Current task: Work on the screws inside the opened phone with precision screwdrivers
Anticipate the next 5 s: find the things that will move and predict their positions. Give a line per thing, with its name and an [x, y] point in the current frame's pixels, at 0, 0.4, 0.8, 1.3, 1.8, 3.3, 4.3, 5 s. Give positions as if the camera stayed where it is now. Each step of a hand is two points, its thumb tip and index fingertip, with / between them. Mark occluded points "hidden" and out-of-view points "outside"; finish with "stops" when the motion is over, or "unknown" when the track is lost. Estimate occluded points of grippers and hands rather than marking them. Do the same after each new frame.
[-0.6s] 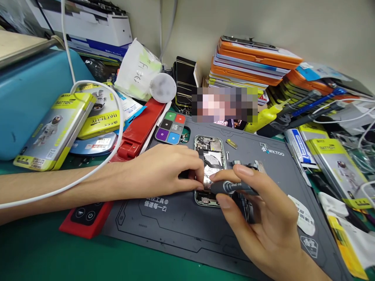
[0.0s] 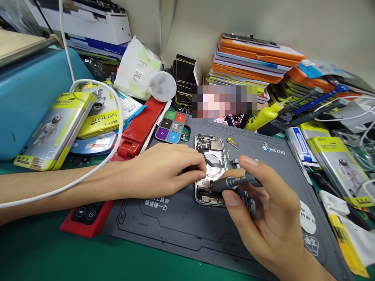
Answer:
gray precision screwdriver: [234, 183] [233, 185] [236, 184] [256, 185] [237, 195] [260, 188] [248, 193] [243, 197]
left hand: [203, 174]/[201, 177] [205, 170]/[197, 176] [205, 169]/[194, 177] [202, 169]/[187, 177] [202, 172]/[187, 178] [208, 193]/[209, 194] [204, 173]/[198, 181] [201, 173]/[194, 179]
right hand: [225, 195]/[246, 162] [228, 193]/[251, 161] [222, 195]/[247, 158] [239, 198]/[276, 153] [225, 209]/[248, 172] [240, 194]/[284, 161] [235, 204]/[257, 171] [239, 214]/[257, 179]

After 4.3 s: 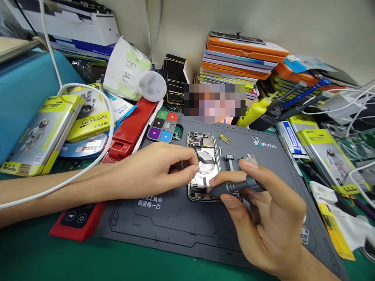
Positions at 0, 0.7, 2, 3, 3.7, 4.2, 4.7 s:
gray precision screwdriver: [236, 187] [230, 190] [235, 181] [232, 184] hidden hidden [233, 174]
left hand: [195, 170]/[189, 178] [192, 170]/[186, 176] [190, 171]/[186, 177] [192, 171]/[189, 176] [191, 160]/[189, 166] [192, 160]/[190, 167] [193, 163]/[191, 169]
right hand: [226, 198]/[241, 164] [230, 207]/[239, 171] [224, 190]/[237, 148] [221, 194]/[236, 151] unknown

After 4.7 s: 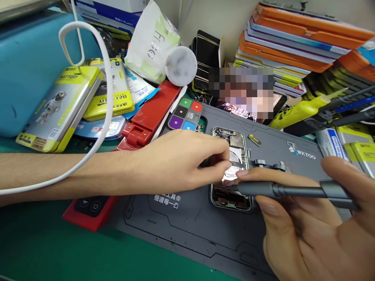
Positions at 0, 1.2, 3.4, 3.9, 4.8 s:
gray precision screwdriver: [286, 190] [317, 190] [297, 192] [323, 190] [321, 190]
left hand: [224, 165]/[219, 171] [222, 180]/[226, 185] [226, 166]/[226, 171] [225, 185]/[229, 188] [226, 184]/[229, 186]
right hand: [256, 190]/[255, 162] [277, 185]/[265, 163] [266, 190]/[267, 173] unknown

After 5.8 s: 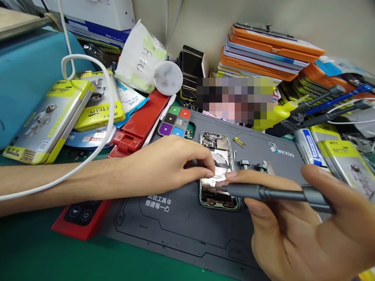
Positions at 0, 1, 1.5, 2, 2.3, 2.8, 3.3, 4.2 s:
gray precision screwdriver: [270, 193] [243, 195] [240, 192] [243, 194] [294, 181] [294, 185] [279, 176] [270, 181]
left hand: [211, 171]/[212, 175] [210, 172]/[211, 176] [215, 163]/[212, 172] [214, 166]/[199, 179] [218, 170]/[198, 181] [219, 168]/[202, 176] [216, 194]/[214, 195] [213, 190]/[214, 194]
right hand: [245, 192]/[251, 175] [224, 204]/[244, 174] [243, 205]/[257, 168] [233, 204]/[251, 167] [275, 195]/[328, 144] [293, 185]/[324, 149] [285, 177]/[294, 142] [265, 185]/[285, 149]

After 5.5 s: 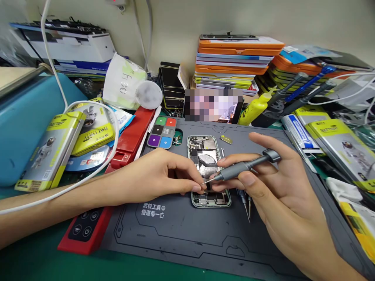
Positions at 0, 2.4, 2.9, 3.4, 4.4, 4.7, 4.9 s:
gray precision screwdriver: [243, 167] [231, 198] [230, 197] [227, 202] [225, 204] [264, 189] [268, 170]
left hand: [200, 187]/[204, 190] [201, 164]/[196, 181] [200, 166]/[180, 188] [200, 168]/[180, 188] [200, 164]/[189, 176] [204, 178]/[203, 182] [204, 185]/[205, 189]
right hand: [246, 169]/[252, 138] [242, 214]/[231, 175] [244, 206]/[224, 180] [240, 209]/[219, 190] [225, 205]/[210, 192] [245, 195]/[269, 156] [262, 173]/[289, 137]

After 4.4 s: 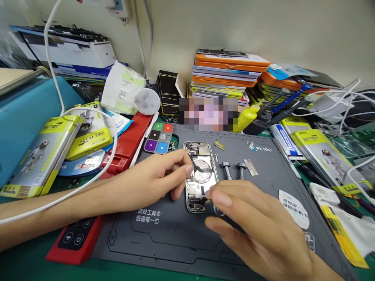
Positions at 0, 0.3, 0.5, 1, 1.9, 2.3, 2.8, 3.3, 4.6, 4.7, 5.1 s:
gray precision screwdriver: [218, 208] [252, 193] [255, 175] [240, 173] [233, 173] [233, 173] [230, 173] [229, 173] [228, 173] [228, 173] [235, 197]
left hand: [194, 169]/[184, 181] [198, 183]/[197, 187] [198, 190]/[199, 193] [197, 192]/[200, 195] [197, 195]/[200, 198] [198, 196]/[201, 198] [198, 199]/[203, 199] [199, 199]/[203, 198] [198, 202]/[203, 204] [198, 202]/[203, 202] [196, 177]/[196, 182]
right hand: [218, 209]/[204, 196] [236, 199]/[255, 164] [251, 178]/[272, 146] [241, 176]/[251, 145] [235, 175]/[242, 148] [238, 175]/[243, 147] [235, 171]/[236, 144] [234, 171]/[235, 144] [231, 169]/[232, 143] [232, 167]/[232, 142] [222, 199]/[243, 161]

